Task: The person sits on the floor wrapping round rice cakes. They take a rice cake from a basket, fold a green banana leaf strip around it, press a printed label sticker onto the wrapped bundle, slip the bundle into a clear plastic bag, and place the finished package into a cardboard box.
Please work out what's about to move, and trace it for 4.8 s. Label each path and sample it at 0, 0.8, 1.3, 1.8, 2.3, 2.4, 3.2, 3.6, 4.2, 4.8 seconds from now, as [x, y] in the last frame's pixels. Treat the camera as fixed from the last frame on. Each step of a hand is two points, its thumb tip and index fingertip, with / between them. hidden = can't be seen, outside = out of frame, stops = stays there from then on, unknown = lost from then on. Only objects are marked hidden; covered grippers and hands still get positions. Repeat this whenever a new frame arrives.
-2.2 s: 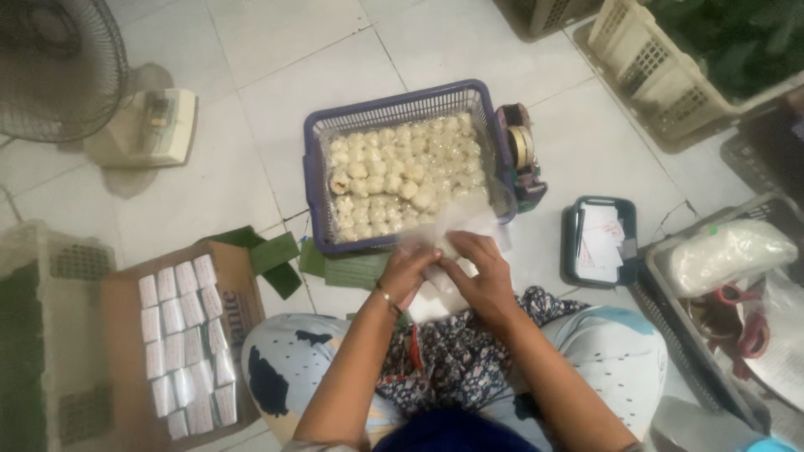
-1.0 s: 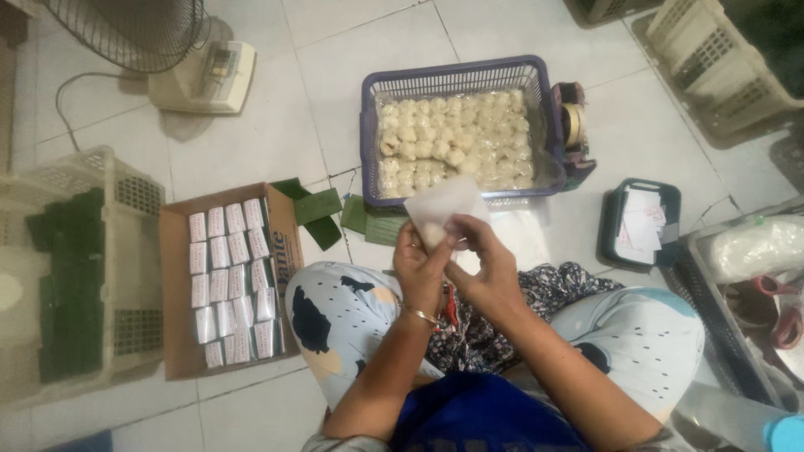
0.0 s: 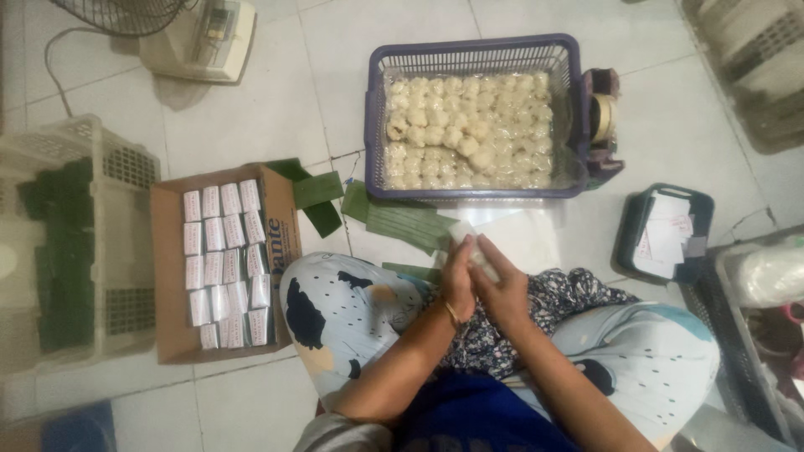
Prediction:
round white rice cake: hidden hidden [468, 250] [457, 267] hidden hidden hidden hidden hidden hidden
translucent plastic wrapping sheet: [467, 241] [506, 239] [458, 250] [455, 267] hidden hidden hidden hidden hidden hidden
green banana leaf wrapper: [410, 223] [410, 223] [445, 266] [435, 281] [458, 250] [460, 247] [473, 260] [507, 235] [507, 237] [483, 258]
clear plastic bag: hidden hidden hidden hidden hidden hidden hidden [494, 220] [459, 243] [471, 255]
left hand: [470, 239]/[473, 233] [372, 210]/[365, 214] [395, 240]/[424, 236] [434, 255]/[451, 219] [459, 264]/[443, 221] [461, 266]/[440, 223] [457, 247]/[454, 248] [475, 210]/[457, 213] [430, 231]/[428, 228] [459, 252]/[445, 251]
right hand: [474, 264]/[484, 238] [518, 244]/[516, 235] [474, 251]/[473, 238] [462, 271]/[467, 261] [468, 267]/[475, 241] [468, 265]/[485, 235] [475, 259]/[480, 245] [503, 239]/[516, 219] [504, 235]/[513, 218] [497, 259]/[506, 238]

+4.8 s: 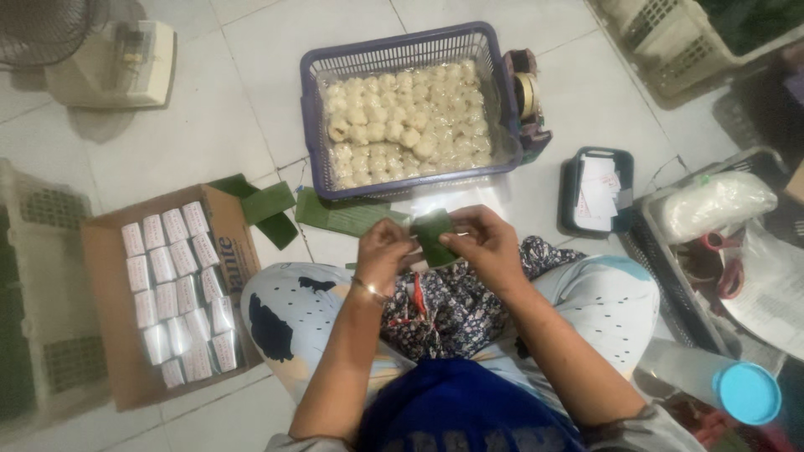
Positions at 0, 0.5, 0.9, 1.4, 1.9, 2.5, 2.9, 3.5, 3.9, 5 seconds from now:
green banana leaf wrapper: [435, 237] [427, 230] [422, 233] [429, 249] [417, 253] [386, 233] [407, 221] [422, 251] [416, 254] [443, 224]
clear plastic bag: [425, 239] [425, 225] [422, 230] [427, 250] [413, 246] [384, 234] [407, 219] [424, 242] [417, 247] [441, 225]
white printed label: hidden hidden hidden hidden hidden [603, 178] [553, 165] [432, 239] [417, 235] hidden
left hand: [414, 238]/[400, 239] [424, 234]/[413, 211] [422, 231]/[417, 210] [432, 248]/[423, 228] [422, 229]/[416, 211] [411, 216]/[400, 197] [415, 222]/[400, 191] [442, 243]/[419, 202] [410, 249]/[399, 209] [424, 218]/[421, 214]
right hand: [449, 238]/[454, 217] [442, 232]/[447, 218] [437, 233]/[438, 228] [467, 238]/[469, 230] [592, 197]/[597, 195] [606, 190]/[607, 190] [570, 167]/[564, 159] [449, 233]/[448, 218] [425, 275]/[433, 235] [545, 136]/[540, 138]

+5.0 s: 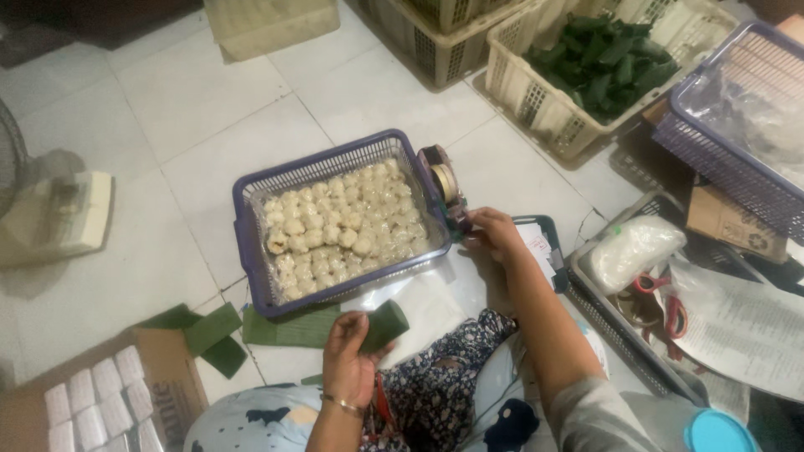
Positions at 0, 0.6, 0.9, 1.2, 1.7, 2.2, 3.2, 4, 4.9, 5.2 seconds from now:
green banana leaf wrapper: [382, 325] [377, 309] [373, 325] [363, 349] [348, 370] outside outside stops
clear plastic bag: [382, 325] [381, 305] [379, 317] [371, 338] [363, 355] outside hidden hidden hidden hidden
white printed label: hidden hidden hidden hidden [354, 362] outside outside stops
left hand: [365, 321]/[362, 316] [384, 325]/[379, 320] [384, 341]/[381, 340] [369, 350]/[357, 344] [361, 376]/[346, 351] outside [154, 446]/[113, 447] [196, 423]/[164, 403] [161, 441]/outside [180, 429]/[124, 439]
right hand: [470, 215]/[467, 217] [455, 236]/[458, 236] [414, 296]/[410, 295] [385, 346]/[401, 327] [381, 356]/[367, 322] [369, 318]/[368, 285] [375, 327]/[373, 306] [377, 338]/[374, 315] [394, 337]/[393, 311] [394, 342]/[393, 315]

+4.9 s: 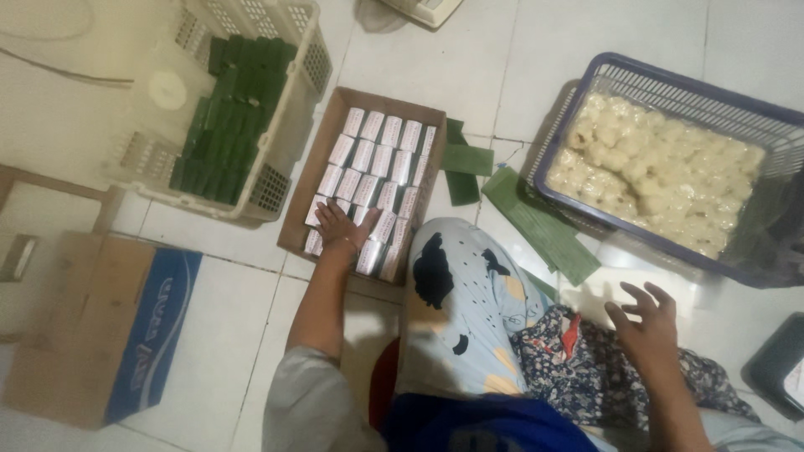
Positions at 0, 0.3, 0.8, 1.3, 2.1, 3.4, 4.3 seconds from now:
left hand: [383, 209]/[328, 200] [397, 213]/[362, 187] [397, 227]/[378, 197] [412, 241]/[384, 211] [416, 247]/[378, 211] [383, 217]/[398, 211] [584, 293]/[560, 274]
right hand: [610, 306]/[625, 285] [608, 309]/[623, 288] [595, 258]/[605, 241] [397, 195]/[402, 192] [399, 196]/[399, 190] [574, 268]/[578, 262] [623, 321]/[634, 316]

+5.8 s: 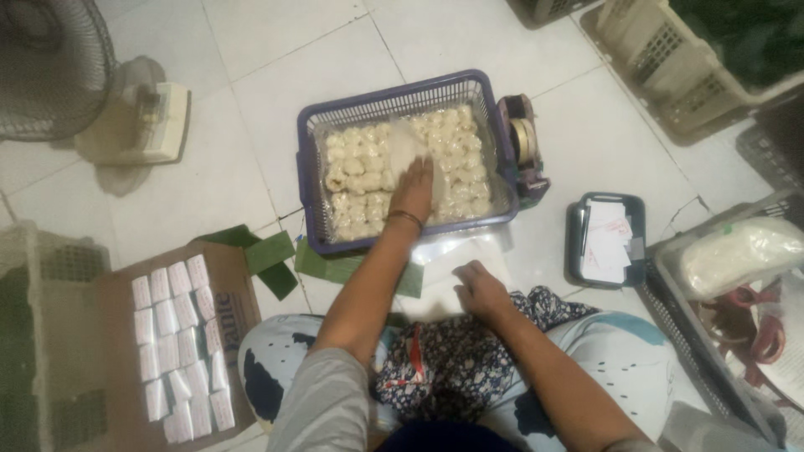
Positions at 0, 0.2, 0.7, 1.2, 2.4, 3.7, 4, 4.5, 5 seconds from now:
round white rice cake: hidden hidden [429, 196] [414, 274] [375, 305] [415, 289] [430, 285] [441, 279] [442, 293]
translucent plastic wrapping sheet: [412, 157] [410, 170] [420, 187] [418, 260] [381, 289] [408, 285] [426, 285] [436, 279] [436, 296]
left hand: [424, 180]/[428, 147] [428, 192]/[430, 187] [425, 188]/[430, 187] [401, 278]/[404, 267] [380, 309]/[351, 274] [419, 287]/[419, 276] [396, 276]/[408, 281] [347, 260]/[333, 260] [356, 265]/[339, 259]
right hand: [458, 288]/[456, 273] [458, 287]/[456, 273] [458, 283]/[457, 271] [414, 288]/[419, 260] [393, 302]/[392, 294] [416, 294]/[419, 265] [433, 284]/[428, 271] [449, 285]/[443, 272] [454, 296]/[455, 282]

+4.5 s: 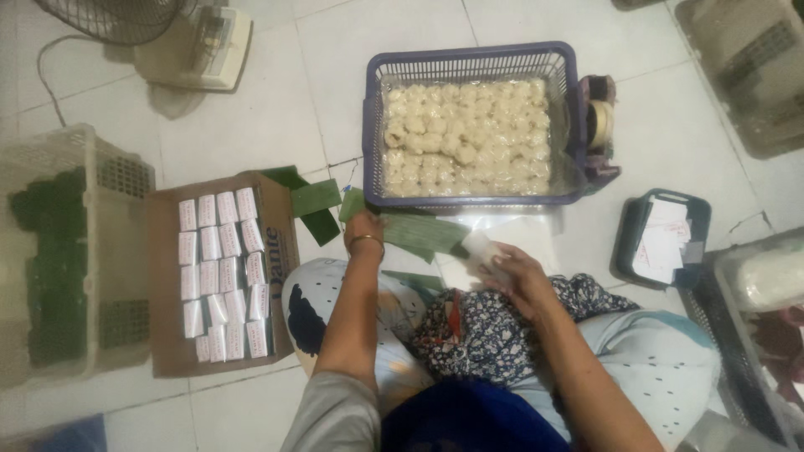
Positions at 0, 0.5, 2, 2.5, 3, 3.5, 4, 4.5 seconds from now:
green banana leaf wrapper: [421, 232] [425, 239] [453, 297] [451, 293] [452, 282] [481, 256] [531, 251] [528, 229]
left hand: [388, 219]/[374, 217] [396, 225]/[380, 217] [442, 253]/[440, 238] [451, 270]/[445, 234] [452, 262]/[432, 227] [450, 240]/[440, 232] [473, 215]/[460, 216] [425, 225]/[416, 229]
right hand: [494, 258]/[487, 246] [497, 270]/[497, 257] [452, 293]/[445, 265] [457, 279]/[466, 247] [463, 268]/[466, 245] [488, 253]/[495, 231] [519, 248]/[529, 241] [516, 226]/[528, 217]

